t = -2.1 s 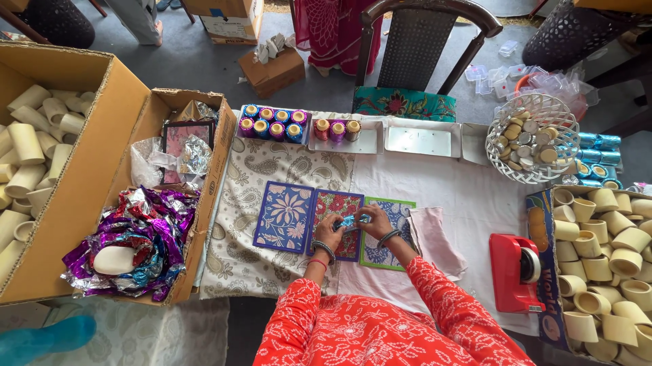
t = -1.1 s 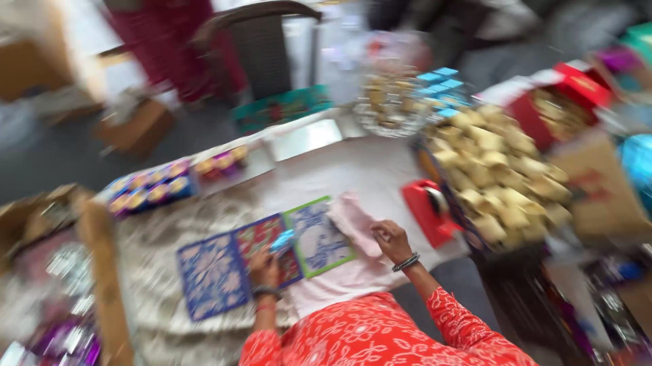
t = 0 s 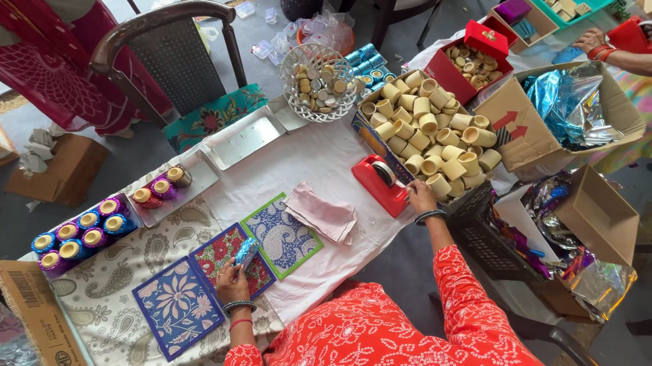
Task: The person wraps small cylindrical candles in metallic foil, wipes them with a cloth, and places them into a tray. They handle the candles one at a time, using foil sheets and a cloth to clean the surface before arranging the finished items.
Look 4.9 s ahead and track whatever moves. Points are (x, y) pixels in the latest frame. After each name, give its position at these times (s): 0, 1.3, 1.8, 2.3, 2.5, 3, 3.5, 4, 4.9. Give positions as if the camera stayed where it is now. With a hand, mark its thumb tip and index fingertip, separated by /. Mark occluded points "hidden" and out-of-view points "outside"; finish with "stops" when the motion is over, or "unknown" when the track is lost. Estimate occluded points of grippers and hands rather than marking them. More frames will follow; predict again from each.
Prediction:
right hand: (407, 186)/(409, 185) (309, 237)/(315, 234) (242, 255)/(245, 252) (241, 256)/(248, 254) (243, 254)/(250, 252) (251, 257)/(249, 251) (252, 261)/(248, 250) (253, 262)/(244, 247) (263, 277)/(243, 256)

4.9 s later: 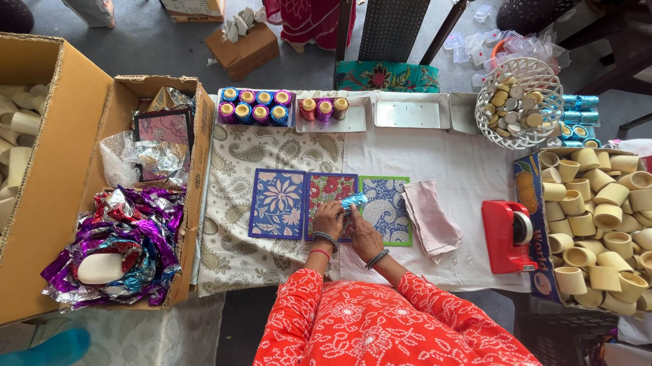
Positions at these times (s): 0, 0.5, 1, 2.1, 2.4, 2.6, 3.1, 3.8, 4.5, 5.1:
left hand: (343, 213)/(342, 210) (343, 214)/(342, 210) (343, 213)/(342, 210) (343, 214)/(343, 211) (343, 215)/(344, 202) (344, 214)/(346, 207) (343, 215)/(346, 207) (344, 215)/(346, 207) (345, 212)/(346, 206) (325, 214)/(324, 207)
right hand: (355, 232)/(352, 204) (361, 218)/(359, 206) (353, 205)/(355, 202) (354, 208)/(357, 208) (357, 208)/(357, 211) (354, 211)/(355, 213) (352, 209)/(350, 211) (350, 208)/(350, 213) (353, 218)/(345, 192) (344, 223)/(348, 201)

